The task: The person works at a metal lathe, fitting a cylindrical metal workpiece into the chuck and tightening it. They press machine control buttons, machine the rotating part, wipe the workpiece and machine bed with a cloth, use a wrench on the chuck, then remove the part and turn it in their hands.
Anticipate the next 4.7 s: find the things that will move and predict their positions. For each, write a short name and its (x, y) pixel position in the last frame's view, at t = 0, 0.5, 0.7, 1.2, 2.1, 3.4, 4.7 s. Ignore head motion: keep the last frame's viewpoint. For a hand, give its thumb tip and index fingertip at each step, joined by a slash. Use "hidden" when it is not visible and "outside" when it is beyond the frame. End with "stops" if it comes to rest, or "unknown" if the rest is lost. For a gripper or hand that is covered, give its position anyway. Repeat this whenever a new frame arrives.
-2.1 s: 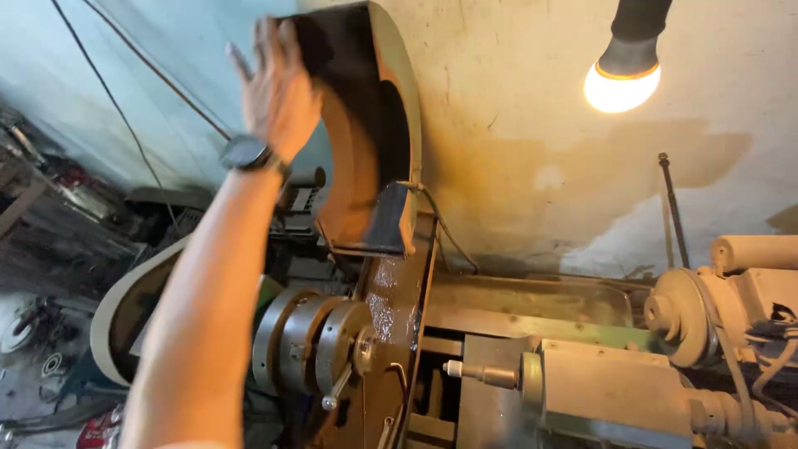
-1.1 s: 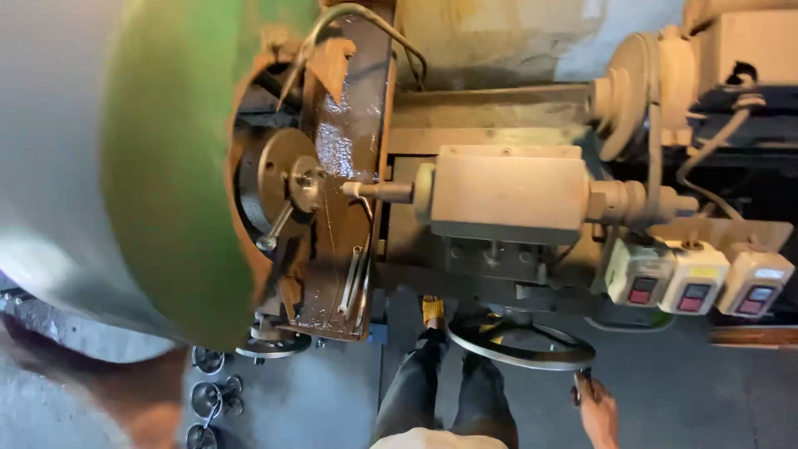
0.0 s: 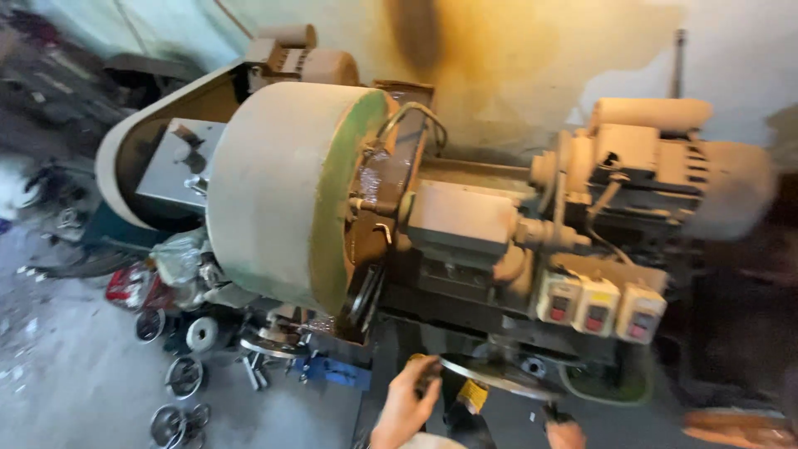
metal handwheel with crank handle: (501, 378) (513, 368) (513, 368) (513, 368) (500, 349) (507, 357) (513, 362)
carriage with grinding spindle, motor and switches: (461, 218) (460, 207) (460, 207) (460, 207) (460, 194) (443, 191) (458, 193)
left hand: (434, 378)/(433, 358) (553, 286)/(544, 250) (552, 278)/(550, 251) (546, 271)/(543, 246) (496, 250)/(501, 209) (493, 255)/(485, 211) (507, 259)/(501, 216)

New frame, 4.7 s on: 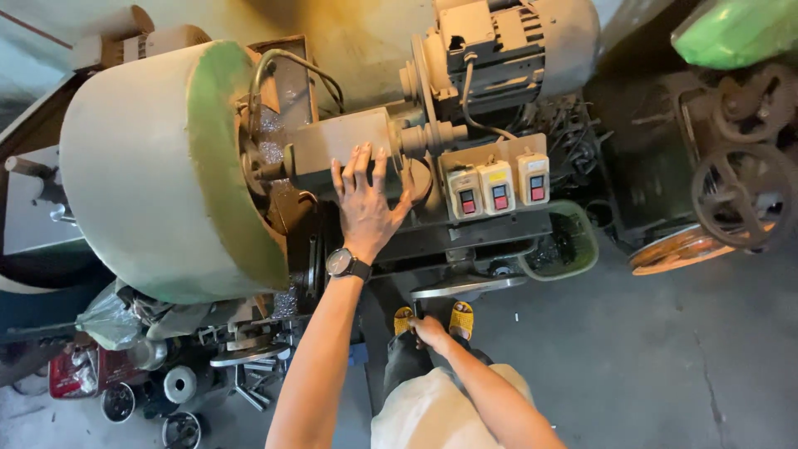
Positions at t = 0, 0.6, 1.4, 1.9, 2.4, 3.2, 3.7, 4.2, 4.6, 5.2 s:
carriage with grinding spindle, motor and switches: (343, 147) (354, 146) (340, 150) (346, 147) (345, 147) (343, 142) (356, 146) (347, 147) (344, 148) (366, 141)
left hand: (407, 190)/(380, 150) (423, 190)/(391, 148) (415, 196)/(377, 152) (419, 196)/(382, 151) (411, 199)/(377, 151) (411, 188)/(376, 146) (412, 190)/(386, 149) (410, 194)/(374, 151) (412, 191)/(375, 150) (420, 196)/(387, 145)
right hand: (409, 319)/(413, 332) (513, 299)/(514, 306) (410, 323)/(414, 333) (505, 304)/(506, 310) (486, 315)/(488, 322) (485, 311)/(486, 317) (510, 305)/(513, 312) (411, 321)/(416, 332) (484, 315)/(482, 319) (504, 293)/(512, 292)

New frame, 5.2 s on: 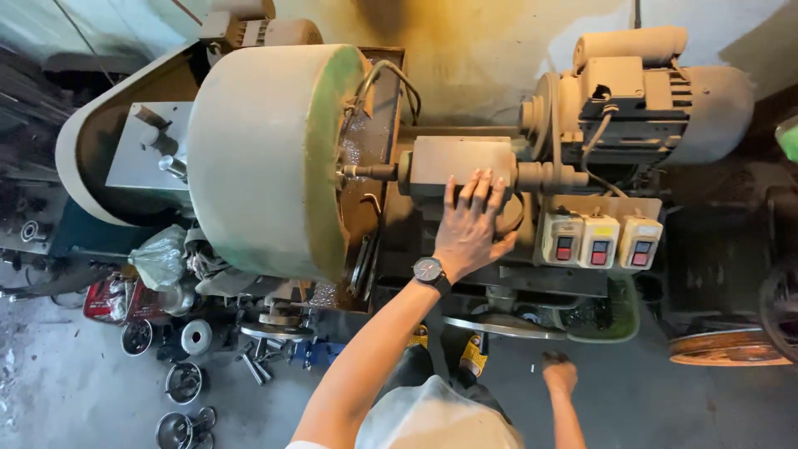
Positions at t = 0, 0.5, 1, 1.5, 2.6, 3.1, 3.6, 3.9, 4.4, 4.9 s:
grey and green curved chuck guard: (274, 162) (274, 162) (274, 162) (274, 162) (274, 162) (274, 162) (263, 184) (194, 119) (262, 40) hidden
metal handwheel with crank handle: (505, 326) (537, 329) (537, 329) (507, 334) (488, 343) (486, 336) (476, 337) stops
carriage with grinding spindle, motor and switches: (461, 166) (467, 172) (467, 172) (439, 184) (437, 185) (505, 186) (521, 189) stops
left hand: (513, 235)/(500, 179) (566, 298)/(579, 250) (562, 301)/(569, 251) (468, 333)/(468, 316) (456, 355)/(460, 337) (410, 335)/(411, 316) (265, 285)/(216, 270) (156, 220)/(123, 204) (135, 15)/outside unknown
right hand: (546, 351)/(553, 353) (607, 299)/(632, 270) (593, 298)/(607, 256) (538, 369)/(548, 365) (447, 344)/(453, 338) (542, 381)/(552, 382) (372, 362)/(374, 348) (343, 351)/(346, 339) (332, 339)/(338, 324) (328, 339)/(333, 327)

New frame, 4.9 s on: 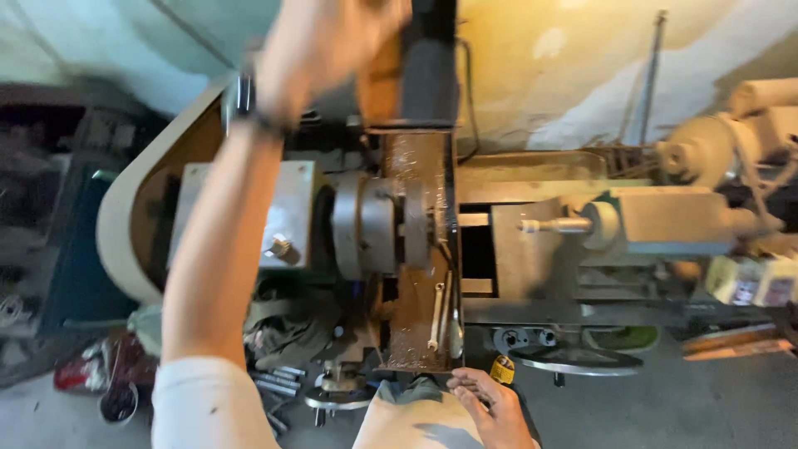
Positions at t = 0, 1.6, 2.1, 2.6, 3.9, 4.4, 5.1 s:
round steel lathe chuck: (380, 226) (379, 241) (377, 243) (383, 234) (383, 224) (386, 209) (375, 245)
small cylindrical steel part with gear teeth: (283, 249) hidden (446, 246) (448, 236) (443, 234) stops
right hand: (462, 391)/(458, 374) (481, 345)/(469, 344) (443, 269)/(448, 250) (446, 262)/(448, 239) (458, 176)/(415, 193) (442, 203)/(436, 205) (444, 364)/(462, 344)

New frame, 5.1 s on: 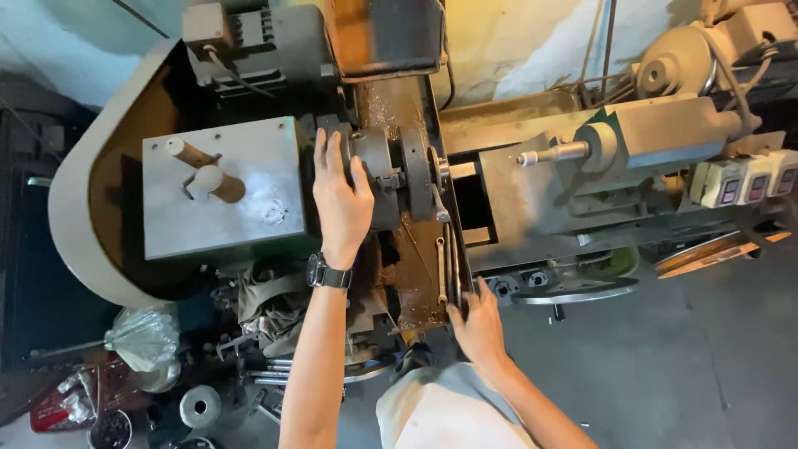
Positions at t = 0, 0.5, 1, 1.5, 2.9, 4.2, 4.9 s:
round steel lathe chuck: (384, 177) (380, 174) (377, 160) stops
small cylindrical steel part with gear teeth: (443, 168) (443, 168) (443, 168) hidden (296, 183) hidden hidden
long steel wrench: (454, 264) (456, 266) (422, 294) (408, 238) (448, 258) (460, 257) (460, 257)
left hand: (354, 160)/(335, 133) (359, 190)/(341, 161) (382, 267)/(362, 245) (433, 153)/(433, 144) (315, 192)/(298, 172) (464, 285)/(457, 262) (699, 321)/(696, 284)
right hand: (451, 310)/(467, 288) (460, 276)/(457, 287) (456, 349)/(429, 342) (421, 256)/(403, 248) (443, 275)/(448, 250) (667, 259)/(678, 249) (707, 218)/(757, 190)

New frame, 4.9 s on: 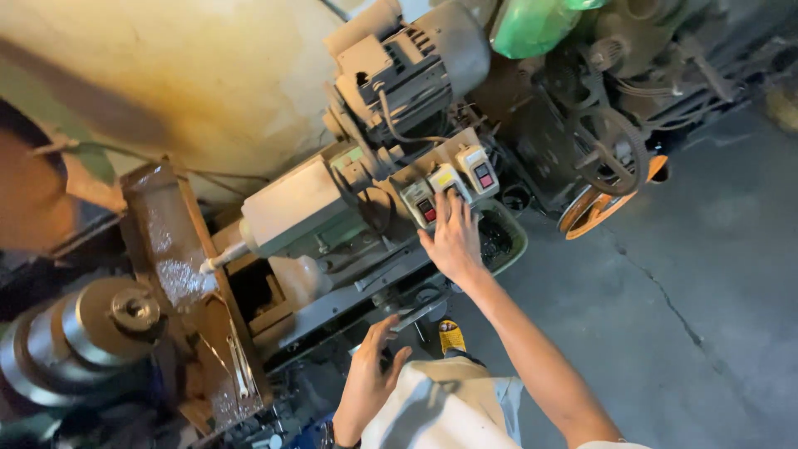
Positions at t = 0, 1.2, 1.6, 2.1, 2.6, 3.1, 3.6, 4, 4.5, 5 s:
small piece of abrasive cloth: hidden (346, 366) (240, 420) (215, 343) (177, 310) (159, 318) stops
left hand: (409, 354)/(397, 317) (306, 411)/(303, 399) (223, 433)/(229, 432) outside outside outside outside outside outside outside
right hand: (420, 233)/(440, 191) (354, 367)/(347, 359) (243, 427)/(238, 415) (220, 337)/(218, 338) (184, 313)/(177, 309) (178, 326)/(158, 316) (181, 323)/(154, 320) (171, 325)/(151, 324) (162, 323)/(147, 324) (159, 324)/(148, 326)

